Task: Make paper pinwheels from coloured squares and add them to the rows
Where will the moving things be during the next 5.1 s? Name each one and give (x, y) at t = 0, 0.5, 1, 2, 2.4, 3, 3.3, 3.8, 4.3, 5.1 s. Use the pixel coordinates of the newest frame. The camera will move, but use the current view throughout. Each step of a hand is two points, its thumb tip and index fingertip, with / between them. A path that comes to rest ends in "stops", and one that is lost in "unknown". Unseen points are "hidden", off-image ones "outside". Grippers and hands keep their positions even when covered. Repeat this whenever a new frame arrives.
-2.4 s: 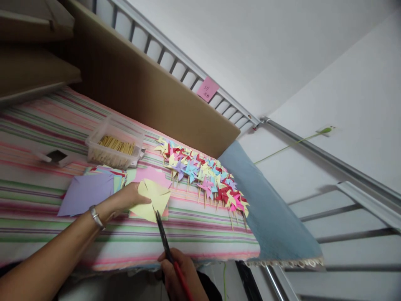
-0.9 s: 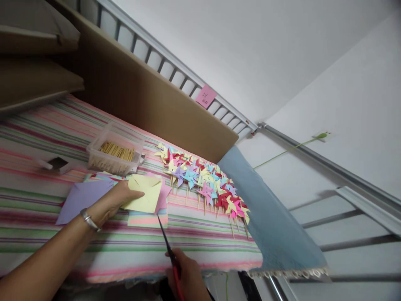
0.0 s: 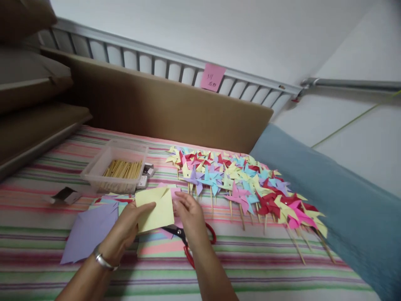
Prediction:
yellow paper square (pinwheel): (155, 208) (156, 209) (160, 217) (160, 212) (151, 206) (146, 204) (145, 203) (151, 197) (157, 199) (149, 202)
left hand: (158, 204)/(159, 197) (159, 204)/(161, 200) (149, 201)/(154, 207) (157, 206)/(163, 204) (153, 205)/(156, 199) (147, 203)/(150, 199) (147, 202)/(151, 195) (151, 199)/(155, 195) (149, 199)/(157, 197) (151, 205)/(152, 199)
right hand: (175, 199)/(174, 194) (165, 204)/(166, 203) (168, 213)/(164, 205) (170, 204)/(167, 207) (175, 206)/(165, 202) (149, 222)/(143, 222) (154, 218)/(149, 217) (158, 209)/(157, 205) (158, 214)/(152, 211) (150, 217)/(148, 221)

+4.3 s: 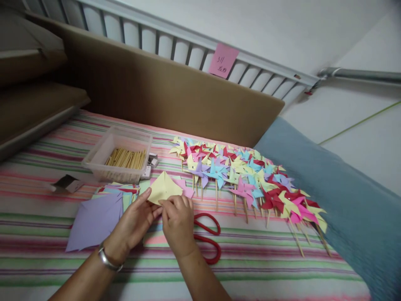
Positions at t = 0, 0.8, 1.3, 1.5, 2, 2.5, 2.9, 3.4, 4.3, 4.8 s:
yellow paper square (pinwheel): (164, 191) (155, 193) (159, 198) (159, 199) (161, 201) (165, 208) (167, 208) (159, 201) (159, 202) (160, 205)
left hand: (156, 190)/(164, 189) (157, 197)/(158, 191) (163, 199)/(163, 195) (164, 199)/(164, 195) (166, 201)/(166, 198) (167, 208)/(170, 199) (170, 207)/(172, 202) (161, 199)/(160, 200) (163, 204)/(163, 202) (167, 205)/(166, 206)
right hand: (165, 205)/(159, 203) (157, 209)/(155, 212) (164, 205)/(163, 210) (165, 206)/(164, 210) (166, 205)/(165, 210) (170, 205)/(175, 188) (168, 206)/(171, 191) (170, 201)/(174, 188) (165, 208)/(163, 209) (167, 207)/(166, 210)

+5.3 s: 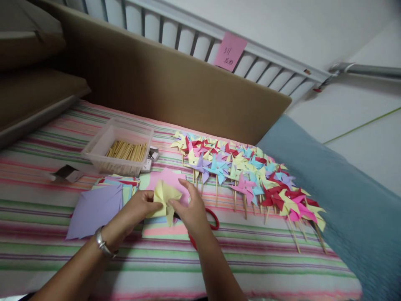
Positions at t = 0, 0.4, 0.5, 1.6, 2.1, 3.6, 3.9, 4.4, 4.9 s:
yellow paper square (pinwheel): (164, 201) (170, 215) (169, 216) (168, 200) (152, 189) (160, 200) (160, 200) (170, 213) (170, 212)
left hand: (167, 205)/(167, 205) (170, 218)/(175, 217) (171, 219)/(174, 219) (171, 199)/(172, 200) (154, 188)/(153, 190) (168, 201)/(166, 201) (167, 202)/(166, 202) (171, 216)/(173, 217) (172, 212)/(172, 210)
right hand: (171, 201)/(177, 182) (170, 218)/(168, 194) (170, 218)/(168, 193) (171, 198)/(174, 186) (173, 201)/(163, 195) (169, 203)/(167, 206) (169, 203)/(168, 205) (175, 214)/(169, 195) (176, 214)/(166, 197)

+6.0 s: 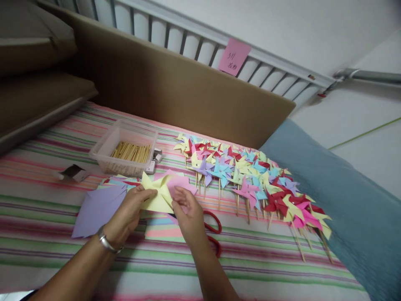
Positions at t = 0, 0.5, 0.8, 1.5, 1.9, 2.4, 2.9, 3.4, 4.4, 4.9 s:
yellow paper square (pinwheel): (157, 192) (156, 192) (163, 198) (163, 202) (164, 201) (164, 198) (168, 202) (166, 201) (78, 155) (82, 155)
left hand: (161, 192)/(159, 193) (160, 192)/(159, 191) (167, 200)/(168, 196) (171, 204)/(171, 201) (172, 204)/(171, 201) (167, 199)/(164, 199) (173, 203)/(173, 200) (173, 202)/(174, 198) (80, 159)/(73, 156) (85, 159)/(74, 160)
right hand: (175, 201)/(174, 188) (169, 208)/(164, 207) (171, 204)/(170, 206) (171, 204)/(170, 206) (173, 204)/(172, 207) (177, 197)/(179, 194) (172, 205)/(173, 206) (170, 204)/(169, 203) (154, 163)/(155, 160) (164, 161)/(167, 159)

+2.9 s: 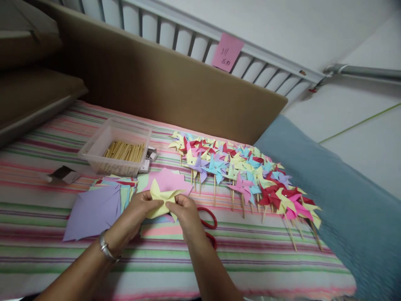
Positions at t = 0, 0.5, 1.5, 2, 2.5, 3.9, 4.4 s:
yellow paper square (pinwheel): (162, 201) (160, 200) (65, 156) (69, 156) (86, 158) (90, 158) (112, 166)
small open pin box: (151, 154) (151, 154) (156, 155) (158, 156) (161, 162) stops
left hand: (167, 202)/(167, 198) (167, 200)/(168, 196) (67, 160)/(59, 157) (73, 160)/(61, 161) (86, 161)/(79, 159) (94, 161)/(86, 158) (115, 169)/(112, 164)
right hand: (166, 203)/(168, 205) (164, 202)/(163, 202) (148, 162)/(149, 159) (158, 159)/(162, 157) (162, 164)/(165, 163) (164, 159)/(162, 162) (177, 197)/(174, 202)

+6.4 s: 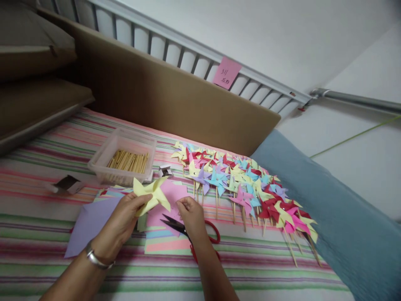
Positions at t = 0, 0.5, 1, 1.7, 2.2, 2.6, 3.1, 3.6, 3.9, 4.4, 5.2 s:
yellow paper square (pinwheel): (152, 195) (152, 196) (160, 203) (160, 206) (161, 206) (162, 207) (162, 206) (163, 208) stops
small metal pin: (177, 202) (176, 205) (167, 208) (166, 208) hidden hidden hidden hidden hidden hidden hidden
left hand: (156, 196)/(156, 196) (156, 196)/(156, 196) (166, 202)/(166, 200) (168, 205)/(167, 202) (168, 204)/(168, 202) (169, 205)/(170, 202) (169, 206)/(170, 204) (171, 208)/(170, 205) (173, 209)/(174, 204) (174, 209)/(174, 206) (173, 211)/(173, 209)
right hand: (179, 203)/(178, 206) (179, 207)/(175, 207) (172, 209)/(168, 210) (169, 209)/(168, 213) (172, 209)/(168, 212) (171, 209)/(168, 211) (171, 208)/(169, 211) (171, 209)/(172, 212) (173, 209)/(175, 212) stops

